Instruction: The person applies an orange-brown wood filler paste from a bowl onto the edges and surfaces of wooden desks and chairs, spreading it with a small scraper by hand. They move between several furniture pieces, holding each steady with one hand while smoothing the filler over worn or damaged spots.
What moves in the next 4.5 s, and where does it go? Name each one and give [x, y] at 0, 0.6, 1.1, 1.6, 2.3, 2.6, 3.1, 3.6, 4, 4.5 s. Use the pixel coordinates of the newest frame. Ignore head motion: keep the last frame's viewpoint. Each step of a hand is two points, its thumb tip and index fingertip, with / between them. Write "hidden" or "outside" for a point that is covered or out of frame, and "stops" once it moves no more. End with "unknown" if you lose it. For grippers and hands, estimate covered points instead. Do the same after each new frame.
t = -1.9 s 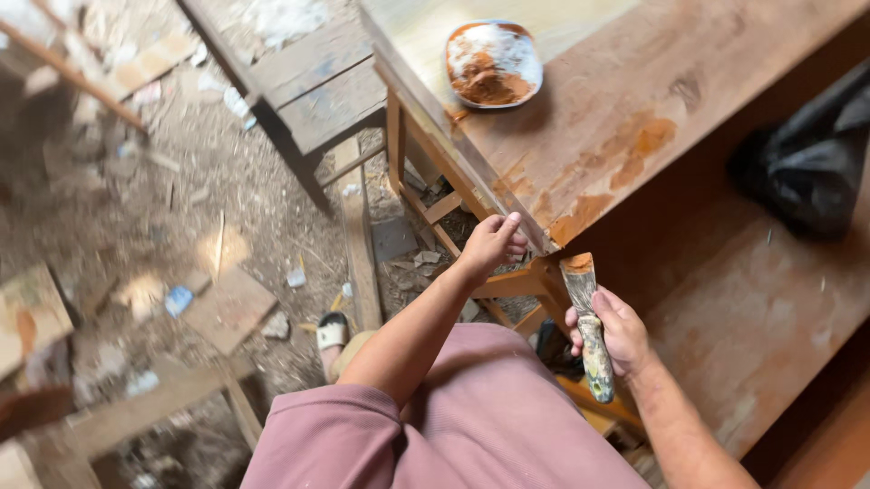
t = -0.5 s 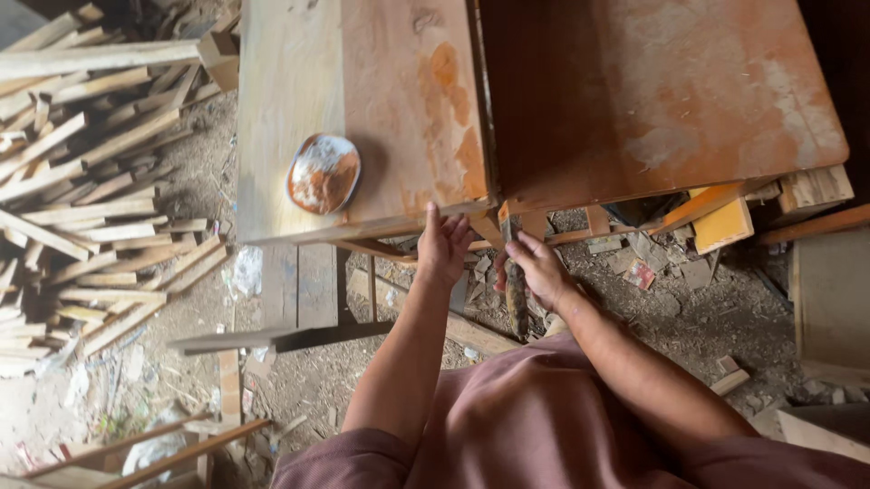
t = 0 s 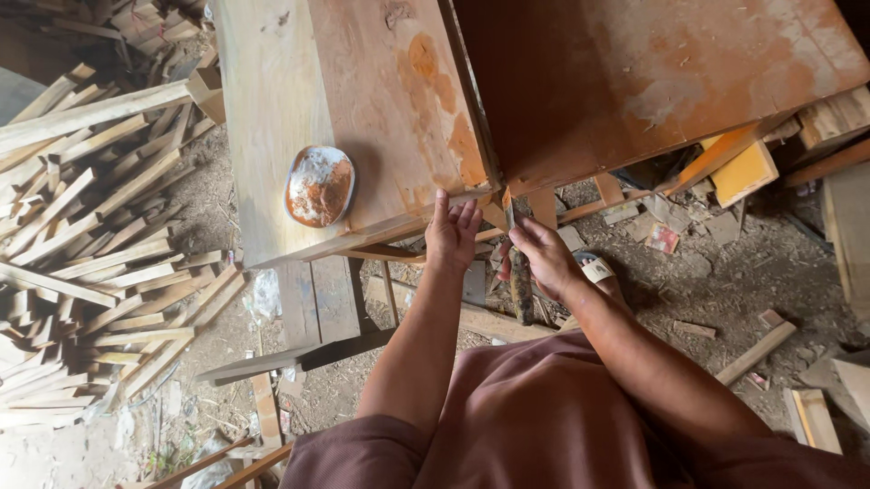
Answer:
metal putty scraper with paint-stained handle: [518, 261] [524, 262] [504, 267] [454, 228] [452, 256] [487, 236] [477, 235] [465, 237] [462, 235] [474, 255]
left hand: [437, 186]/[454, 192] [449, 178]/[457, 186] [433, 239]/[461, 246] [345, 437]/[369, 440] [351, 410]/[369, 409] [355, 411]/[373, 412] [362, 401]/[380, 404] stops
right hand: [514, 230]/[501, 224] [519, 233]/[507, 222] [500, 250]/[508, 220] [447, 228]/[472, 197] [443, 246]/[467, 209] [474, 221]/[480, 222] [473, 198]/[475, 218] [458, 207]/[461, 229] [460, 204]/[461, 227] [467, 205]/[468, 225]

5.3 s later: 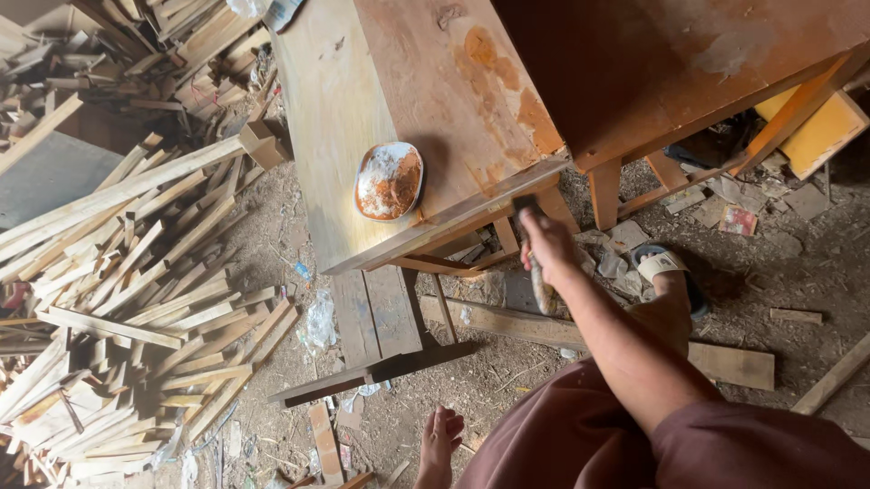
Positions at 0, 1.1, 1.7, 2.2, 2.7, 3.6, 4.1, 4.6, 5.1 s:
metal putty scraper with paint-stained handle: [534, 253] [574, 224] [606, 279] [630, 236] [604, 137] [552, 146] [548, 180] [552, 174] [506, 166]
left hand: [437, 409]/[455, 413] [433, 379]/[448, 386] [465, 394]/[483, 399] [502, 343]/[520, 351] [468, 244]/[439, 243] [479, 218]/[405, 204] stops
right hand: [523, 210]/[527, 237] [558, 178]/[566, 200] [567, 248]/[582, 242] [599, 194]/[576, 219] [567, 131]/[567, 148] [533, 154]/[523, 142] [539, 190]/[527, 165] [537, 155]/[531, 156] [505, 169]/[496, 167]

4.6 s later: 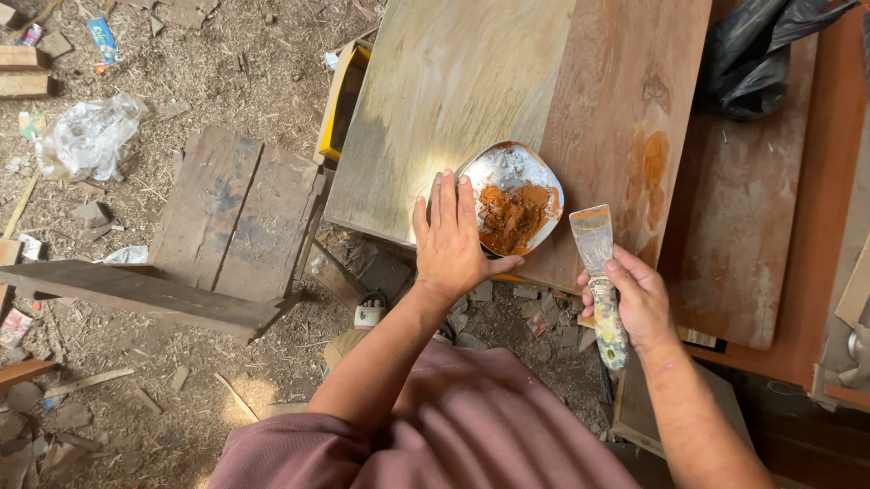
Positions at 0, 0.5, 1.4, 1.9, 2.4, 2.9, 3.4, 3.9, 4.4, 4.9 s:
metal putty scraper with paint-stained handle: [601, 285] [594, 259] [572, 195] [563, 214] [633, 219] [696, 270] [694, 239] [632, 215] [620, 212] [661, 150]
left hand: [516, 264]/[461, 178] [510, 264]/[463, 181] [511, 264]/[465, 182] [515, 265]/[464, 180] [500, 243]/[440, 219] [546, 290]/[540, 282] [561, 273]/[563, 268] [557, 263]/[557, 247] [553, 267]/[562, 253] [542, 275]/[555, 258]
right hand: [608, 263]/[590, 248] [594, 262]/[579, 245] [541, 227]/[534, 229] [550, 213]/[541, 225] [639, 203]/[610, 206] [705, 232]/[667, 254] [676, 239]/[660, 241] [619, 244]/[611, 226] [605, 248]/[604, 220] [619, 210]/[620, 175]

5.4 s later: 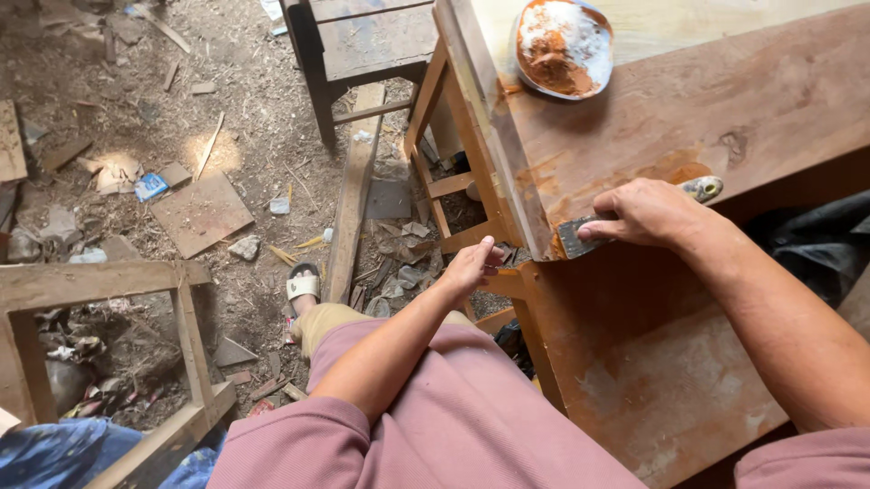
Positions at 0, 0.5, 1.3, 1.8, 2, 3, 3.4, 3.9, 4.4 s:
metal putty scraper with paint-stained handle: [635, 216] [726, 204] [506, 275] [520, 243] [520, 249] [506, 255] [471, 277] [477, 263] [499, 233]
left hand: [491, 236]/[505, 253] [491, 230]/[505, 248] [380, 185]/[379, 212] [321, 160]/[321, 186] [328, 163]/[326, 188] [346, 157]/[341, 181] [354, 159]/[349, 182] [407, 165]/[399, 187] [457, 123]/[448, 151]
right hand: [582, 236]/[611, 223] [641, 216]/[670, 211] [515, 259]/[501, 267] [533, 226]/[518, 244] [532, 236]/[518, 249] [524, 241]/[510, 244] [496, 245]/[492, 253] [522, 256]/[509, 227] [530, 252]/[518, 228]

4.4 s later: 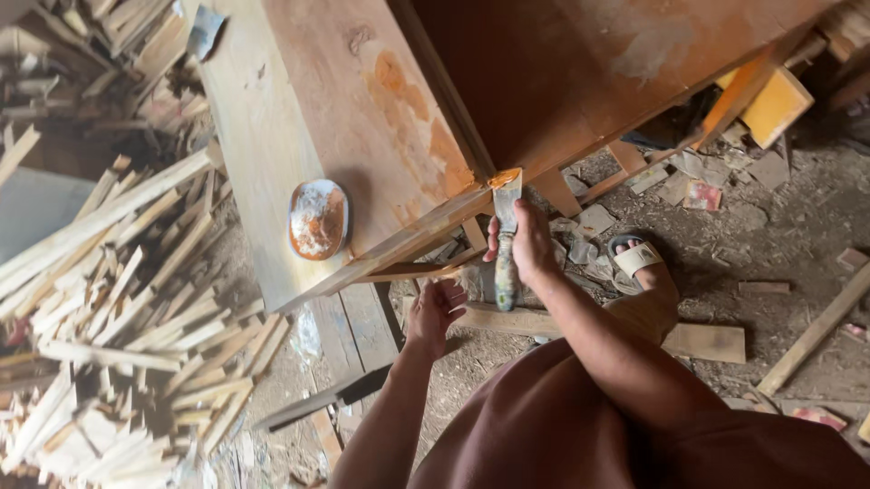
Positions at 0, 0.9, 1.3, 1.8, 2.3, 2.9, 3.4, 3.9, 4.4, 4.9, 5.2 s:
metal putty scraper with paint-stained handle: [506, 236] [488, 217] [482, 222] [460, 215] [483, 230] [522, 250] [596, 166] [555, 177] [555, 169] [548, 149] [538, 124]
left hand: [426, 281]/[452, 283] [397, 343]/[419, 347] [394, 353]/[416, 356] [391, 356]/[415, 361] [395, 344]/[419, 349] [408, 326]/[432, 331] [488, 312]/[513, 304] [538, 368]/[557, 352] [558, 368]/[577, 352] [567, 354]/[586, 339] [566, 348]/[585, 333]
right hand: [519, 201]/[498, 218] [505, 202]/[495, 196] [494, 207]/[491, 196] [469, 193]/[503, 174] [482, 208]/[511, 179] [498, 245]/[500, 232] [564, 171]/[570, 179] [547, 208]/[554, 201] [549, 197]/[545, 190] [548, 181]/[536, 156] [533, 155]/[523, 142]

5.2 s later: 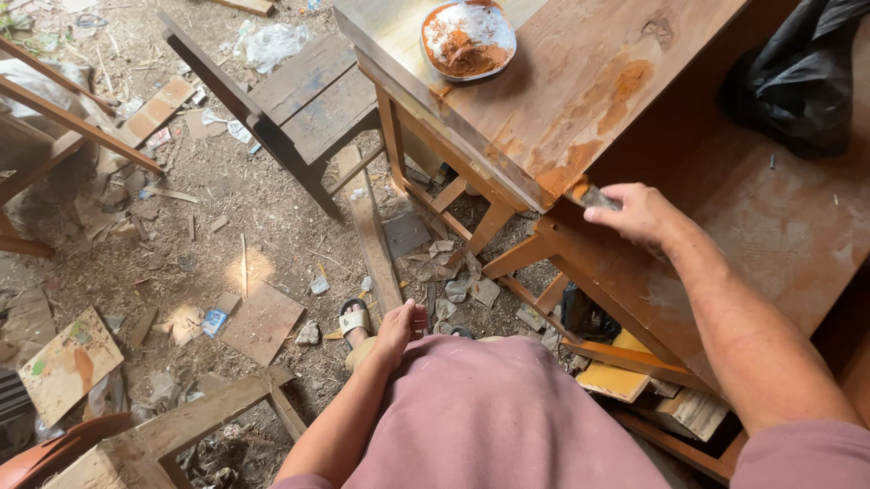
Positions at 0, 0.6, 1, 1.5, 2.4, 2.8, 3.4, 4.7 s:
metal putty scraper with paint-stained handle: [614, 213] [560, 276] [526, 272] [498, 251] [495, 226] [462, 186] [471, 250] [570, 226]
left hand: [414, 295]/[429, 305] [411, 277]/[425, 289] [416, 256]/[425, 271] [398, 222]/[402, 241] [346, 192]/[346, 209] [332, 179]/[335, 199] [347, 177]/[353, 197] [398, 291]/[408, 302]
right hand: [587, 217]/[592, 204] [543, 252]/[540, 245] [528, 243]/[516, 236] [512, 228]/[529, 215] [526, 215]/[555, 213] [491, 176]/[515, 175] [466, 227]/[478, 225] [556, 212]/[565, 222]

